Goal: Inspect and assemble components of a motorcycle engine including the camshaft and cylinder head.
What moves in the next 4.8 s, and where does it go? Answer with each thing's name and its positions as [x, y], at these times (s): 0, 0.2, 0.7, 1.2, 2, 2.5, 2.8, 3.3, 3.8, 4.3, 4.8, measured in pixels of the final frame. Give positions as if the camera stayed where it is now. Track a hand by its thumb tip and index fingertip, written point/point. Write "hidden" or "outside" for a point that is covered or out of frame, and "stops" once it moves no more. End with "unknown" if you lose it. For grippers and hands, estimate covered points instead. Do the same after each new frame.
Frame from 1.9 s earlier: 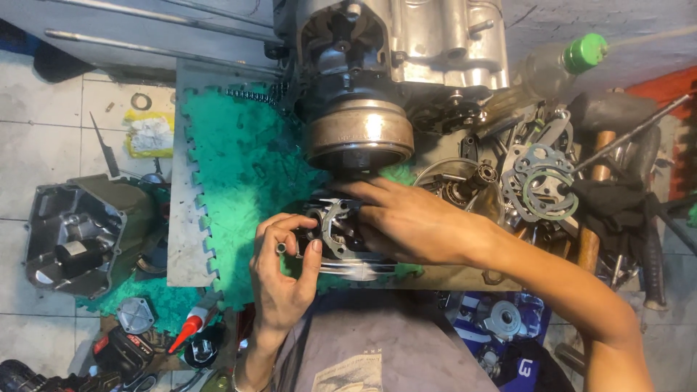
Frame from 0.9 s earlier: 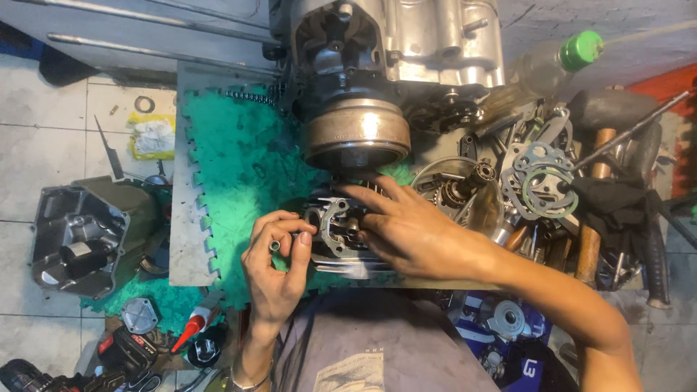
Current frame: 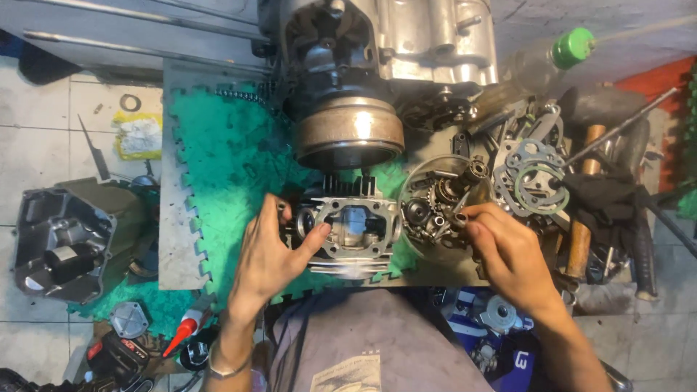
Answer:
finned aluminum cylinder head: [346, 231] [355, 230] [360, 229] [367, 253] [342, 240] [343, 249] [333, 242] [347, 250] [348, 239] [344, 244] [346, 227]
short steel rocker shaft pin: [281, 207] [295, 194] hidden hidden hidden hidden hidden hidden [278, 304] [273, 266] [275, 243]
small steel rocker arm: [458, 216] [444, 213] [457, 215] hidden hidden hidden hidden hidden hidden hidden hidden
left hand: [325, 228]/[287, 213] [340, 221]/[298, 198] [362, 208]/[356, 194] [359, 240]/[353, 220] [378, 247]/[353, 261] [307, 257]/[292, 245] [300, 270]/[295, 247] [330, 287]/[322, 269] [322, 308]/[285, 294] [342, 300]/[284, 253] [347, 277]/[285, 232]
right hand: [472, 226]/[466, 220] [449, 224]/[450, 221] [457, 214]/[473, 210] [445, 224]/[453, 212] [369, 290]/[386, 205] [376, 303]/[357, 199] [369, 283]/[362, 237] [377, 309]/[388, 237] [388, 286]/[384, 210] [389, 276]/[372, 203] [394, 254]/[380, 176]

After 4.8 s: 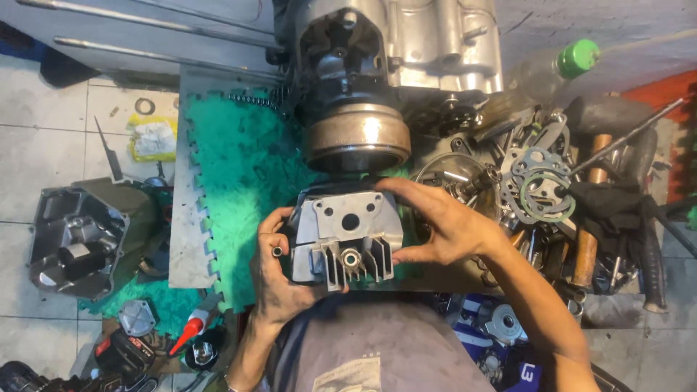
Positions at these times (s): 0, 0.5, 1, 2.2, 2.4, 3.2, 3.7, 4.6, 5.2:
finned aluminum cylinder head: [346, 235] [336, 229] [331, 228] [354, 224] [362, 222] stops
short steel rocker shaft pin: [277, 252] [257, 257] [261, 258] [294, 237] [269, 236] [414, 255] [452, 293] [438, 285] [427, 279]
black rag: [610, 209] [610, 209] [610, 209] [610, 209] [610, 209] [610, 209] [600, 210] [440, 309] [497, 280]
left hand: [348, 285]/[286, 241] [323, 293]/[270, 249] [315, 288]/[278, 252] [350, 268]/[305, 237] [301, 253]/[283, 233] [402, 272]/[400, 252] [430, 304]/[442, 292] [455, 314]/[460, 308] [412, 298]/[416, 297]
right hand: [394, 261]/[379, 185] [420, 246]/[416, 200] [381, 284]/[387, 221] [391, 270]/[408, 229] [405, 267]/[415, 241] [413, 262]/[418, 242] [595, 210]/[630, 184] [477, 335]/[475, 305] [602, 323]/[614, 301]

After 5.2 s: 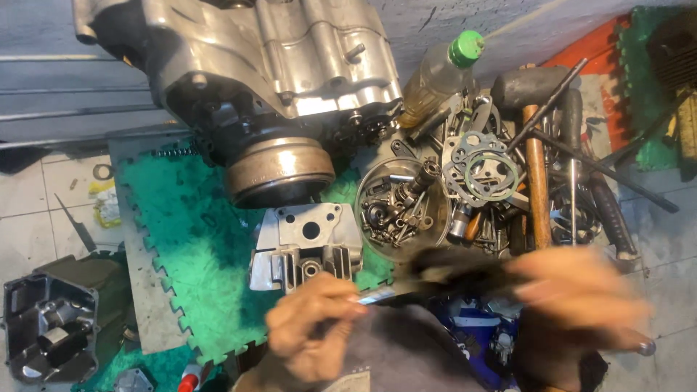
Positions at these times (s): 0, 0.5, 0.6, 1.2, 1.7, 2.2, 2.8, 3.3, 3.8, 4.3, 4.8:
finned aluminum cylinder head: [307, 247] [307, 247] [307, 247] [307, 247] [315, 250] [314, 245] [308, 237] [307, 226] [307, 226] [307, 226] [299, 237]
short steel rocker shaft pin: [375, 295] [380, 286] [388, 303] [365, 254] [349, 221] [347, 222] [377, 219] [379, 246] [361, 258] [352, 241] [344, 225]
black rag: [463, 272] [574, 172] stops
left hand: [364, 316]/[363, 317] [366, 297]/[353, 289] [370, 307]/[359, 299] [362, 331]/[350, 325] [292, 266]/[293, 254] [292, 266]/[295, 252] [271, 256]/[270, 248] [374, 254]/[370, 227] [351, 284]/[342, 274] [360, 302]/[363, 282] [334, 261]/[313, 238]
right hand: [546, 301]/[553, 276] [444, 272]/[448, 245] [410, 317]/[409, 282] [388, 296]/[397, 269] [357, 228]/[363, 219] [358, 237]/[377, 196] [388, 217]/[386, 207] [392, 228]/[388, 227] [380, 277]/[377, 255] [378, 299]/[387, 280] [363, 233]/[355, 220]

